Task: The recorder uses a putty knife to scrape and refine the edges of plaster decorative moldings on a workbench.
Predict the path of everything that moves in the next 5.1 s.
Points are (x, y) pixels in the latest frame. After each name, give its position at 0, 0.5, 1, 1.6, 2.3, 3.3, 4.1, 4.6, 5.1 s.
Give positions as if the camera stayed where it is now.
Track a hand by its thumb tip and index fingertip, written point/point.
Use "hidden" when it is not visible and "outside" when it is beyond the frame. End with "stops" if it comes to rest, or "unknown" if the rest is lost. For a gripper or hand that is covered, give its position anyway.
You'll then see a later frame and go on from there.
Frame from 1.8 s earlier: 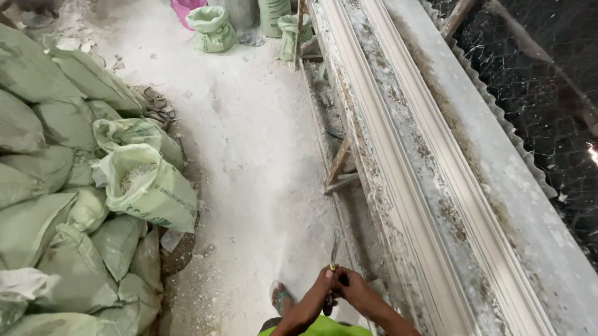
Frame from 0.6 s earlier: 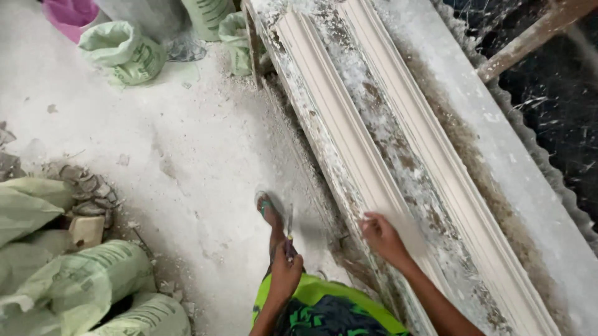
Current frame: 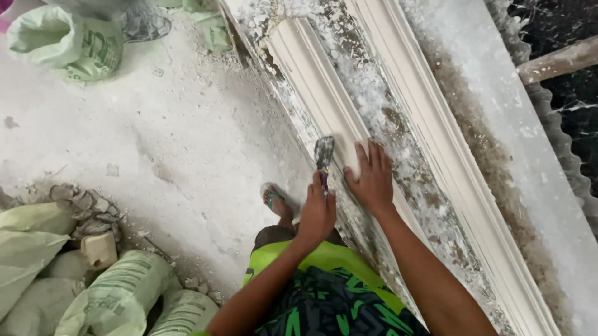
putty knife with purple handle: (323, 163) (294, 111) (282, 74) (286, 82) (263, 49) (244, 164) (359, 231) (372, 248) outside
left hand: (333, 196)/(317, 174) (303, 138)/(289, 120) (289, 100)/(275, 84) (293, 104)/(280, 89) (270, 66)/(260, 57) (242, 185)/(235, 175) (333, 230)/(347, 233) (342, 239)/(355, 248) outside
right hand: (346, 170)/(358, 143) (346, 166)/(358, 141) (347, 162)/(359, 138) (347, 161)/(359, 138) (344, 165)/(355, 141) (346, 196)/(357, 171) (351, 335)/outside outside outside

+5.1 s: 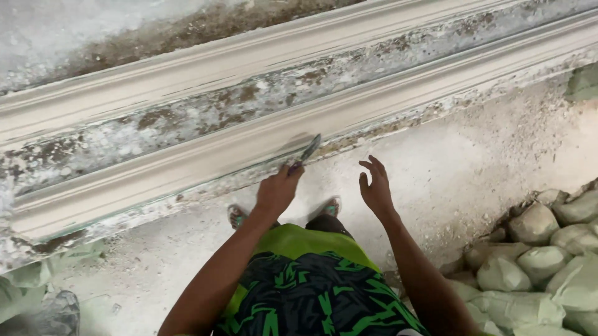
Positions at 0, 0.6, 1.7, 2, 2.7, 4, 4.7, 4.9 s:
putty knife with purple handle: (305, 156) (355, 112) (415, 105) (455, 101) (508, 88) (587, 74) outside (587, 78)
small plaster scrap: hidden hidden (433, 103) (450, 111) (566, 105) outside hidden hidden
left hand: (293, 179)/(302, 169) (346, 134)/(354, 125) (408, 125)/(416, 115) (446, 121)/(452, 111) (510, 106)/(510, 100) (587, 90)/(584, 81) outside (581, 89)/(591, 80)
right hand: (362, 175)/(360, 163) (460, 163)/(456, 156) (464, 136)/(452, 136) (449, 114)/(439, 121) (563, 111)/(548, 114) outside/(592, 100) outside outside

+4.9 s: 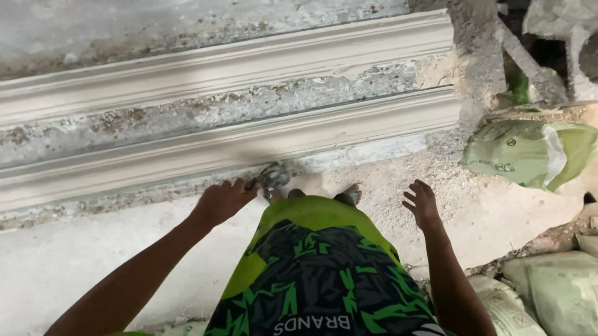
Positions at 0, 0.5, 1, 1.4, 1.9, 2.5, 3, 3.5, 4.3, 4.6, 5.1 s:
putty knife with purple handle: (263, 178) (339, 185) (332, 162) (367, 160) (433, 157) (426, 166) (460, 150) (387, 101) (379, 96) (475, 140) (390, 162)
long white plaster molding: (121, 171) (121, 171) (121, 171) (121, 171) (121, 171) (121, 171) (121, 171) (194, 149) (191, 152) (123, 161) (123, 161)
left hand: (254, 192)/(268, 181) (324, 198)/(331, 186) (320, 186)/(329, 175) (350, 181)/(361, 171) (429, 171)/(432, 163) (420, 178)/(425, 172) (440, 164)/(456, 157) (371, 115)/(370, 104) (367, 109)/(364, 104) (445, 144)/(443, 134) (372, 172)/(365, 159)
right hand: (417, 186)/(417, 180) (408, 184)/(409, 178) (413, 187)/(412, 181) (420, 187)/(419, 180) (438, 191)/(433, 184) (444, 169)/(433, 165) (460, 168)/(439, 162) (452, 142)/(437, 133) (439, 147)/(436, 147) (417, 166)/(405, 164) (368, 153)/(362, 162)

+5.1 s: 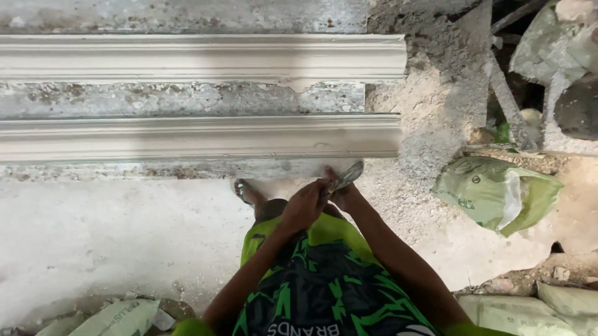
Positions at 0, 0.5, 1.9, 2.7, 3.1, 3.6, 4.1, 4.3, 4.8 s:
putty knife with purple handle: (339, 182) (291, 179) (201, 212) outside outside outside outside outside outside
left hand: (320, 189)/(316, 174) (279, 203)/(292, 183) (201, 226)/(204, 217) outside/(3, 307) outside outside outside outside outside
right hand: (328, 168)/(323, 175) (412, 187)/(409, 186) (329, 168)/(333, 146) (37, 238)/(52, 238) outside outside outside outside outside

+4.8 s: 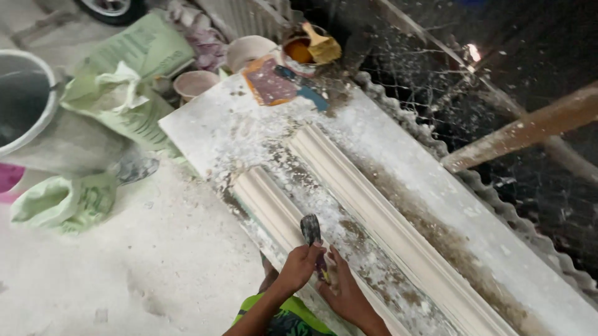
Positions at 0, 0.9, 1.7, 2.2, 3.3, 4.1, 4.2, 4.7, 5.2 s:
putty knife with purple handle: (315, 243) (346, 148) (333, 111) (385, 169) outside outside outside outside outside
left hand: (317, 243)/(321, 257) (325, 146)/(323, 144) (324, 112)/(329, 112) (382, 170)/(386, 172) outside outside outside outside outside
right hand: (318, 283)/(332, 248) (352, 155)/(349, 144) (329, 186)/(345, 166) outside outside outside outside outside outside

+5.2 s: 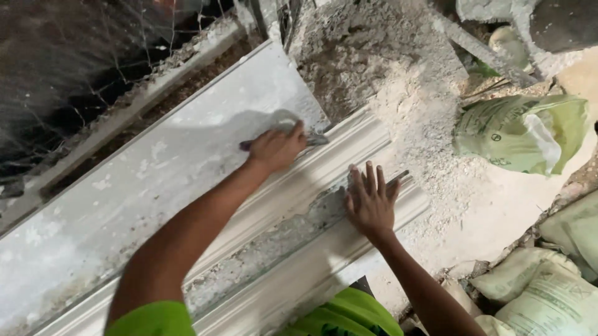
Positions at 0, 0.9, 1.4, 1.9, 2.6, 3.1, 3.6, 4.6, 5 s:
putty knife with purple handle: (294, 141) (339, 139) outside outside outside outside outside outside outside
left hand: (294, 146)/(298, 136) (338, 153)/(329, 151) outside unknown
right hand: (348, 195)/(355, 166) (336, 195)/(343, 166) (312, 215)/(311, 196) outside outside outside outside outside outside

